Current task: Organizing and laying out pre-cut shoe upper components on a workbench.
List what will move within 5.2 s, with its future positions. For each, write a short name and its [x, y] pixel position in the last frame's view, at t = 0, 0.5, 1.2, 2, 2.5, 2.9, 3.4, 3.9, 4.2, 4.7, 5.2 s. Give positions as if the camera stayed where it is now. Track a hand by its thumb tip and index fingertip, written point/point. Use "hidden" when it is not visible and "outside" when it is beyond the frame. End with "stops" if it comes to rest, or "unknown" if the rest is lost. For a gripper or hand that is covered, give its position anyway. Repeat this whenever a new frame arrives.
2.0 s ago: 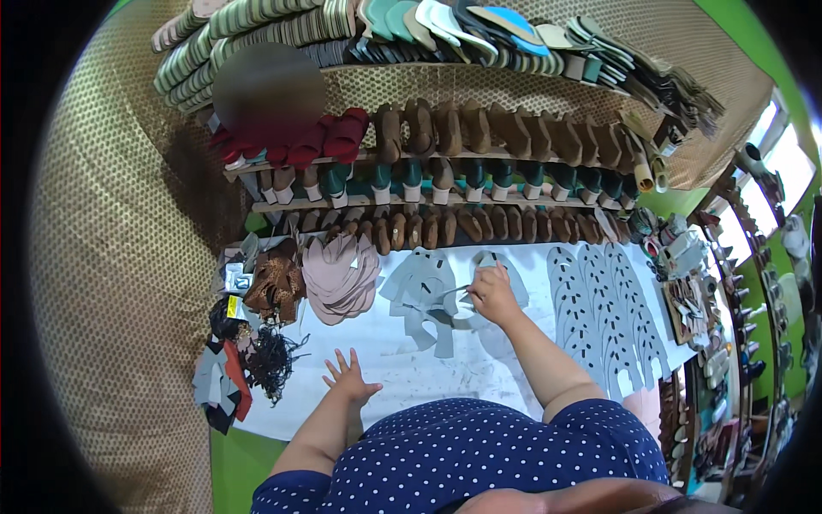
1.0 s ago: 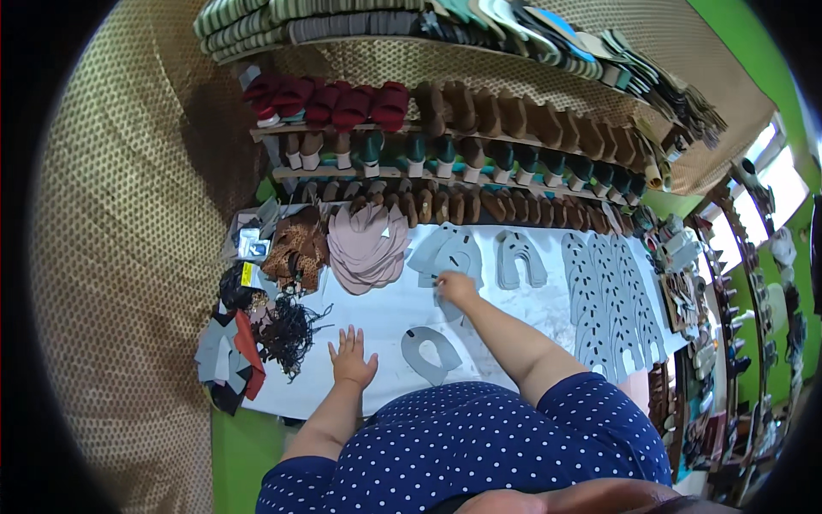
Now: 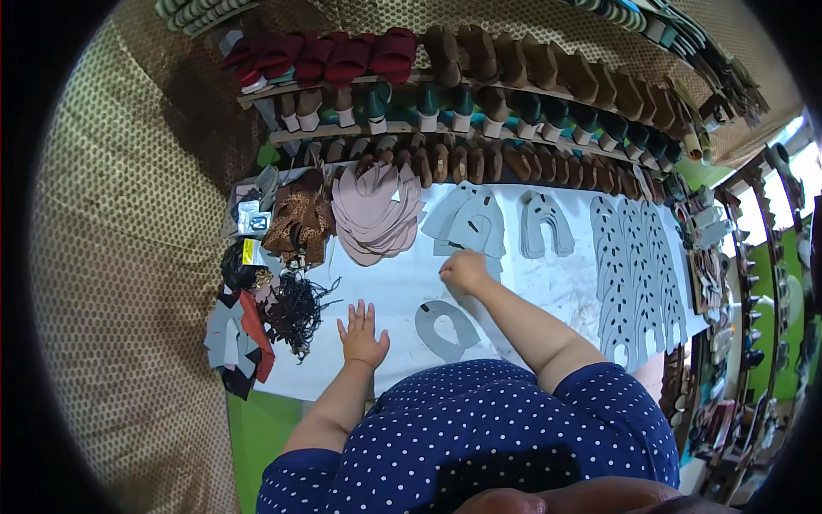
gray U-shaped shoe upper: [430, 312] [434, 310] [387, 316] [388, 322] [388, 322] [388, 322] [388, 322] [388, 322] [388, 322] [390, 322] [398, 320]
small black strip: [425, 308] [426, 307] [378, 318] [380, 318] [381, 318] [381, 318] [381, 318] [381, 318] [381, 318] [380, 322] hidden
small black strip: [443, 271] [442, 288] [438, 288] [389, 314] [399, 315] [401, 316] [396, 318] [399, 317] [398, 315] [407, 313] [405, 313]
left hand: [384, 334]/[370, 306] [423, 314]/[416, 289] [382, 323]/[375, 299] [385, 326]/[379, 299] unknown
right hand: [445, 273]/[444, 271] [469, 275]/[468, 272] [441, 292]/[439, 285] [400, 319]/[399, 315] [412, 317]/[411, 315] [413, 316]/[413, 313] [401, 321]/[402, 316] [403, 317]/[402, 314] [402, 312]/[400, 309] [412, 334]/[402, 317] [410, 336]/[402, 316]

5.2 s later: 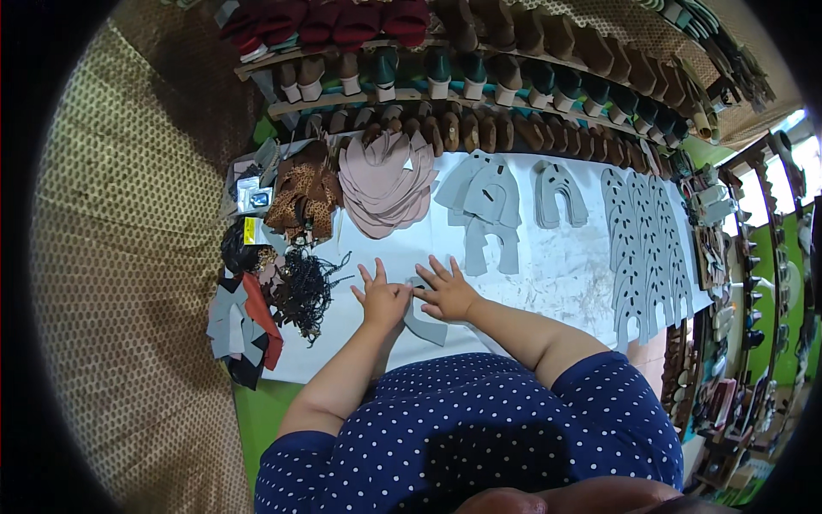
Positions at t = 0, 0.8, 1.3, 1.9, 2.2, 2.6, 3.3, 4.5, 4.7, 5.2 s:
small black strip: [488, 195] [488, 195] [488, 195] [488, 195] [488, 195] [488, 195] [486, 193] [508, 218] [514, 227] [431, 292]
left hand: [410, 289]/[407, 292] [408, 295]/[406, 295] [404, 296]/[404, 298] [398, 296]/[398, 299] [392, 289]/[394, 287] [413, 313]/[405, 282] unknown
right hand: [425, 310]/[415, 290] [430, 303]/[422, 286] [430, 302]/[422, 283] [429, 303]/[422, 283] [434, 294]/[428, 263] [433, 295]/[427, 266] [478, 205]/[483, 190] [508, 218]/[509, 215] [519, 232]/[517, 230] [438, 294]/[436, 291]

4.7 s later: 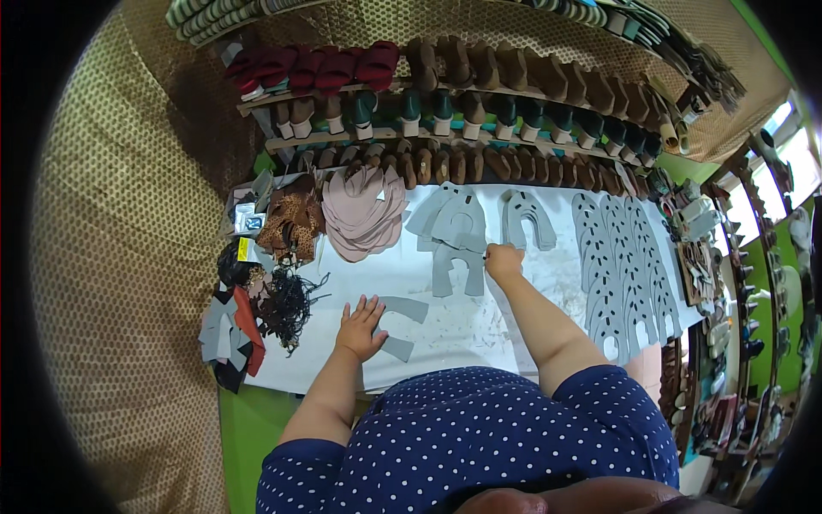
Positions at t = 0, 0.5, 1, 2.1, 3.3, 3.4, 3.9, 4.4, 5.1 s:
gray U-shaped shoe upper: [388, 306] [375, 311] [372, 309] [372, 312] [376, 325] [375, 327] [376, 326] [376, 326] [374, 319]
small black strip: [485, 254] [402, 315] [381, 323] [366, 319] [372, 335] [372, 343] [369, 340] [367, 337] [363, 330]
left hand: [385, 334]/[383, 305] [366, 334]/[362, 304] [365, 344]/[371, 319] [370, 329]/[368, 313] [372, 336]/[375, 331] [370, 331]/[374, 326] [376, 327]/[375, 326] [375, 320]/[373, 319] [368, 332]/[368, 324]
right hand: [489, 258]/[488, 257] [410, 316]/[408, 313] [385, 326]/[386, 323] [382, 348]/[380, 328] [382, 346]/[381, 330] [382, 346]/[383, 335] [382, 347]/[383, 337] [382, 347]/[383, 337] [398, 331]/[402, 303]

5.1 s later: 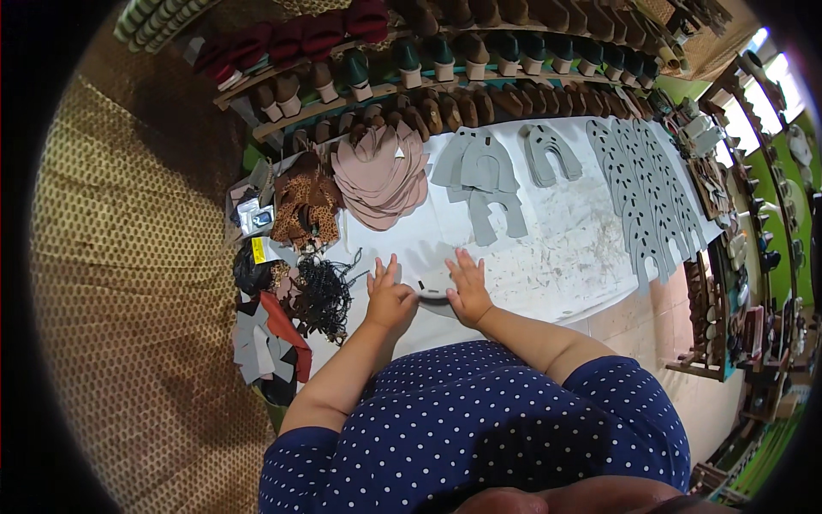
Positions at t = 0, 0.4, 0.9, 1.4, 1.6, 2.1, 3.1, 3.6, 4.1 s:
gray U-shaped shoe upper: [426, 285] [399, 284] [410, 275] stops
left hand: [415, 301]/[413, 293] [395, 299]/[391, 297] [410, 313]/[402, 277] unknown
right hand: [447, 292]/[445, 261] [449, 277]/[451, 251] [443, 281]/[444, 264] [413, 303]/[410, 300] [412, 303]/[412, 300] [426, 292]/[416, 266] unknown

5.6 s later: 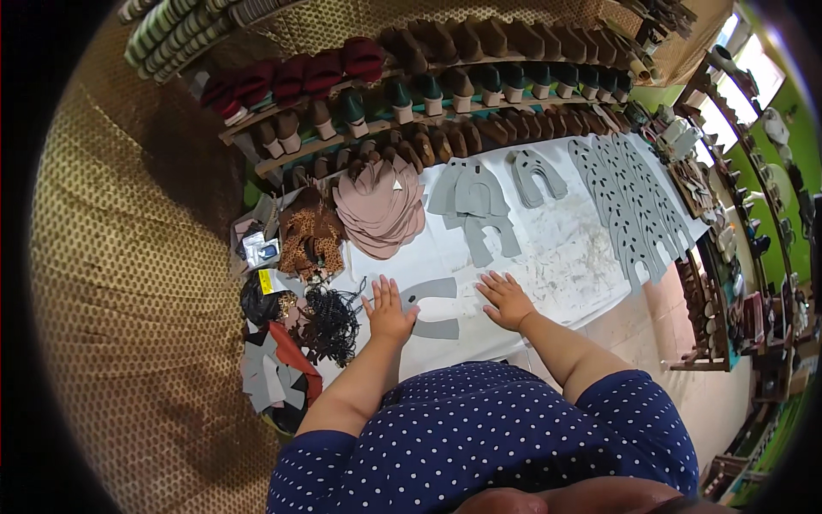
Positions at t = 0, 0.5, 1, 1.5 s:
gray U-shaped shoe upper: [408, 306] [408, 306] [441, 302] [563, 242]
left hand: [419, 309]/[392, 280] [409, 324]/[380, 299] [409, 303]/[398, 301] [494, 266]/[486, 251]
right hand: [486, 308]/[478, 285] [483, 305]/[477, 282] [493, 297]/[485, 287] [509, 253]/[492, 239]

